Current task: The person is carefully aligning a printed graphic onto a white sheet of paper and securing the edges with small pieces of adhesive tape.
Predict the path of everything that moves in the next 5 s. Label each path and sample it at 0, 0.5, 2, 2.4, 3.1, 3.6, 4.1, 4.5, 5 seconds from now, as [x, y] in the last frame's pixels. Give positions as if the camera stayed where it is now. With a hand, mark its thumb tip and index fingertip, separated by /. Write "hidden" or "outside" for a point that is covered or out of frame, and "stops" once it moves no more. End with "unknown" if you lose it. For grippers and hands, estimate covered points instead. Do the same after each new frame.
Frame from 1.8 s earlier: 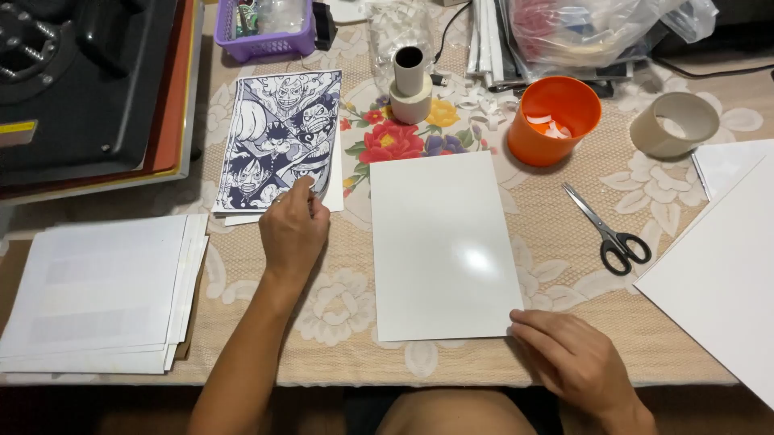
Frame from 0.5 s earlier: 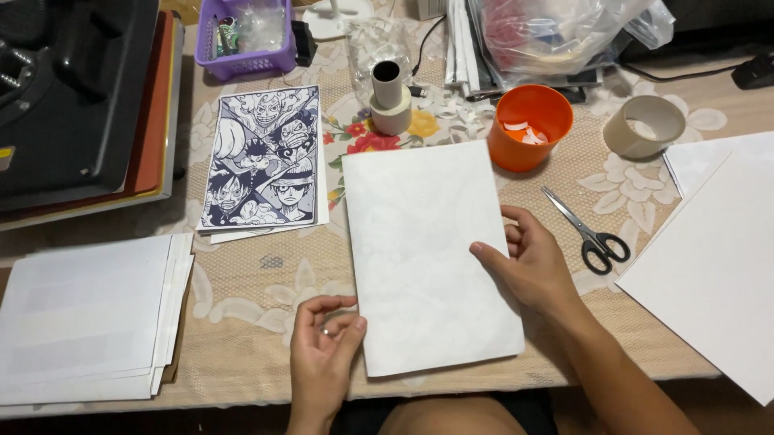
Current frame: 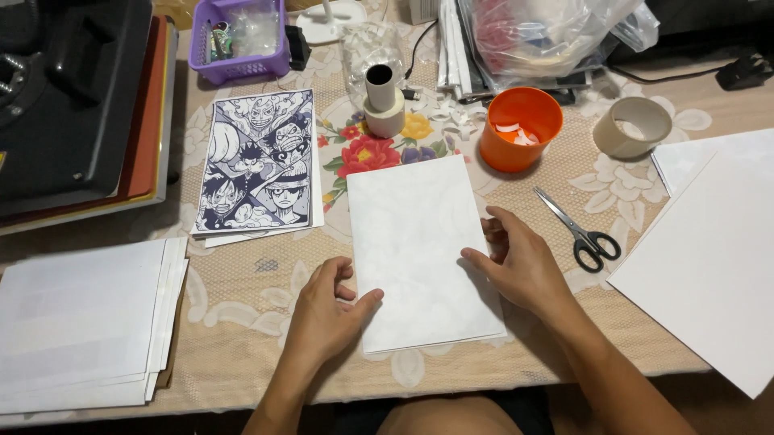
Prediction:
printed graphic sheet with white back: [424, 254] [422, 257] [434, 239] [440, 240] [428, 270] [420, 258] [426, 249] [430, 249] [426, 254]
left hand: [377, 294]/[353, 266] [377, 287]/[346, 258] [428, 157]/[417, 142] [349, 177]/[357, 135] [386, 200]/[366, 148] [370, 181]/[359, 165] [372, 172]/[364, 161] [368, 173]/[365, 163] [367, 176]/[358, 160]
right hand: [464, 255]/[487, 210] [471, 246]/[486, 213] [484, 232]/[536, 174] [515, 186]/[514, 173] [490, 175]/[500, 141] [466, 177]/[474, 153] [470, 174]/[480, 147] [472, 172]/[480, 149] [472, 177]/[491, 150]

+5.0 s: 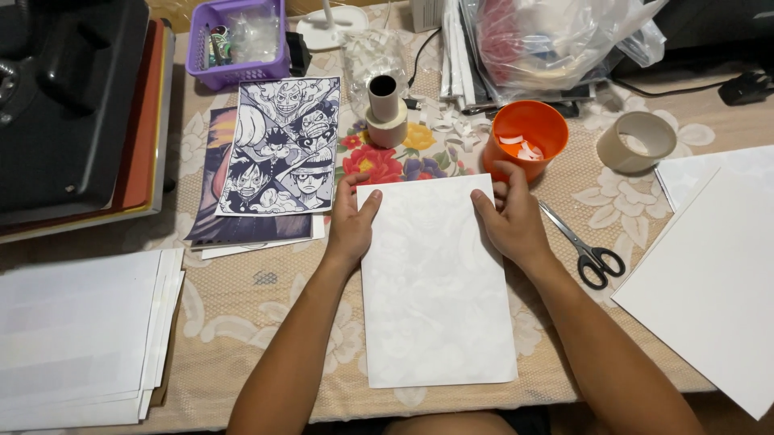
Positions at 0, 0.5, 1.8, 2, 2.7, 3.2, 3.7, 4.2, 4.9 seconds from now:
small white tape strip: hidden hidden hidden hidden [435, 230] [432, 241] [431, 243] stops
left hand: [371, 191]/[362, 175] [376, 194]/[369, 184] [371, 198]/[365, 184] [373, 199]/[366, 185] [421, 233]/[425, 233] [424, 240]/[426, 240] [427, 245]/[430, 244] [427, 247]/[429, 248] [424, 246]/[425, 247]
right hand: [480, 195]/[498, 168] [525, 148]/[519, 137] [549, 140]/[525, 123] [535, 127]/[528, 116] [441, 223]/[446, 235] [437, 242]/[438, 238] [437, 242]/[433, 242] [433, 245]/[431, 247] [434, 246]/[428, 248]

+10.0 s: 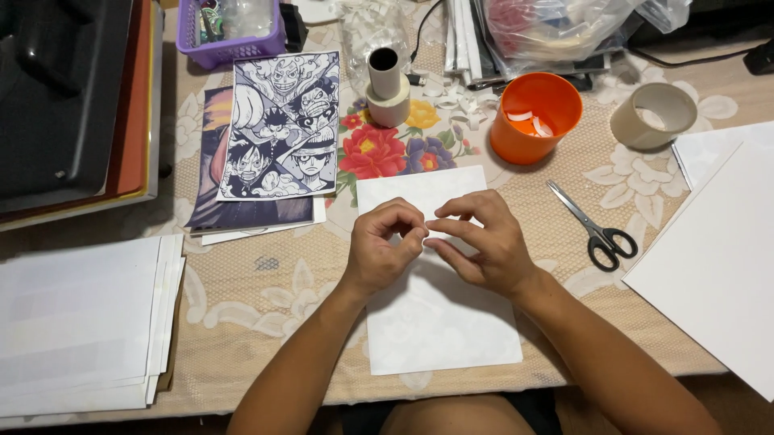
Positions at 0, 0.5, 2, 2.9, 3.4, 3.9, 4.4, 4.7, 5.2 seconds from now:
small white tape strip: [426, 234] [429, 227] [434, 228] [436, 226] [436, 226] [482, 190] [503, 163] [510, 157] [510, 155]
left hand: [423, 229]/[424, 232] [428, 226]/[427, 229] [432, 233]/[433, 233] [430, 228]/[434, 228] [433, 227]/[430, 229] [429, 219]/[426, 223] [451, 95]/[457, 95] [443, 163]/[432, 154] [411, 234]/[398, 179]
right hand: [429, 238]/[429, 228] [435, 231]/[429, 229] [441, 233]/[436, 233] [437, 237]/[436, 228] [438, 235]/[433, 230] [495, 188]/[490, 190] [513, 157]/[492, 184] [517, 153]/[494, 177] [517, 151]/[492, 173]

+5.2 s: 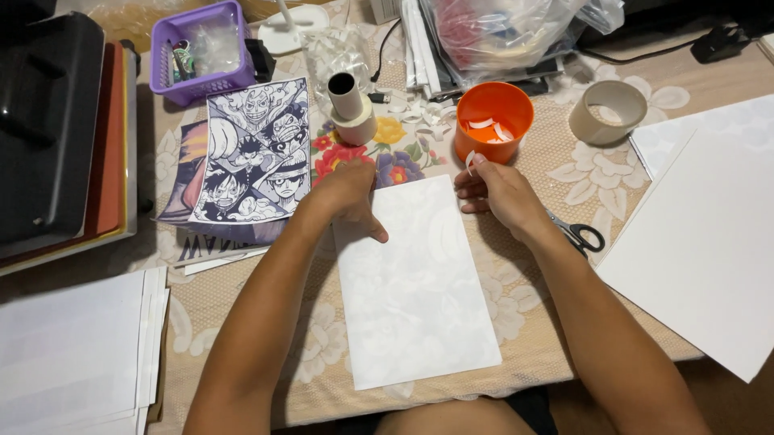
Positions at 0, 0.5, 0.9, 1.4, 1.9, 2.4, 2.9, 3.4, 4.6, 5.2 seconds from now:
printed graphic sheet with white back: [414, 280] [414, 276] [407, 272] [403, 275] [391, 278] [393, 265] [422, 253] [424, 264] stops
small white tape strip: [469, 161] [466, 167] [482, 171] [479, 155] [447, 127] [443, 115] [512, 87] [494, 115] [505, 85] [383, 142]
left hand: [383, 245]/[368, 193] [385, 242]/[373, 183] [348, 213]/[344, 178] [335, 195]/[332, 186] [329, 196]/[327, 190] [331, 189]/[337, 161] [339, 183]/[324, 153] [351, 183]/[338, 161] [362, 182]/[349, 156] [364, 182]/[353, 158]
right hand: [474, 156]/[455, 179] [467, 158]/[443, 182] [488, 155]/[452, 172] [489, 143]/[456, 163] [448, 116]/[425, 143] [458, 101]/[437, 141] [529, 70]/[481, 109] [504, 103]/[489, 143] [516, 79]/[483, 96] [384, 126]/[376, 124]

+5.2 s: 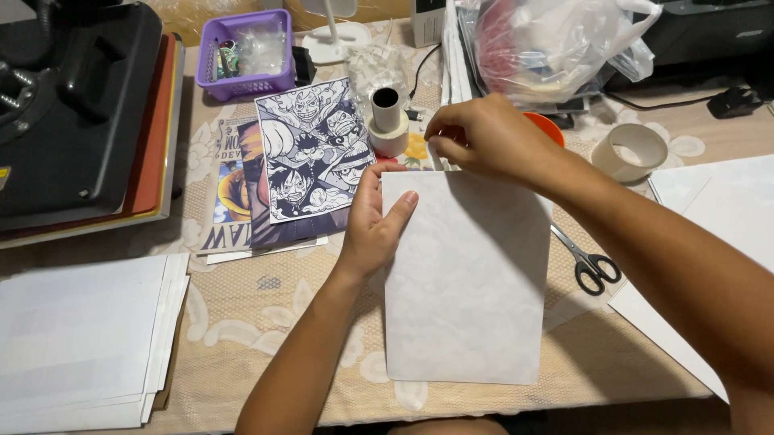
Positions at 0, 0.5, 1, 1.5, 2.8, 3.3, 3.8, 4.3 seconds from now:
printed graphic sheet with white back: [466, 275] [461, 276] [462, 277] [464, 278] [461, 276] [461, 276] [461, 277] [445, 276]
small white tape strip: [434, 156] [428, 162] [430, 162] [433, 163] [425, 171] hidden hidden hidden
left hand: [412, 191]/[403, 168] [412, 190]/[403, 166] [410, 190]/[401, 167] [414, 191]/[405, 169] [411, 191]/[400, 169] [408, 191]/[398, 169] [409, 192]/[398, 169] [389, 198]/[377, 176]
right hand: [438, 142]/[429, 139] [436, 156]/[429, 158] [438, 153]/[432, 159] [440, 153]/[435, 158] [438, 173]/[422, 145] [436, 210]/[415, 178] [426, 166]/[414, 142] [484, 122]/[477, 110]

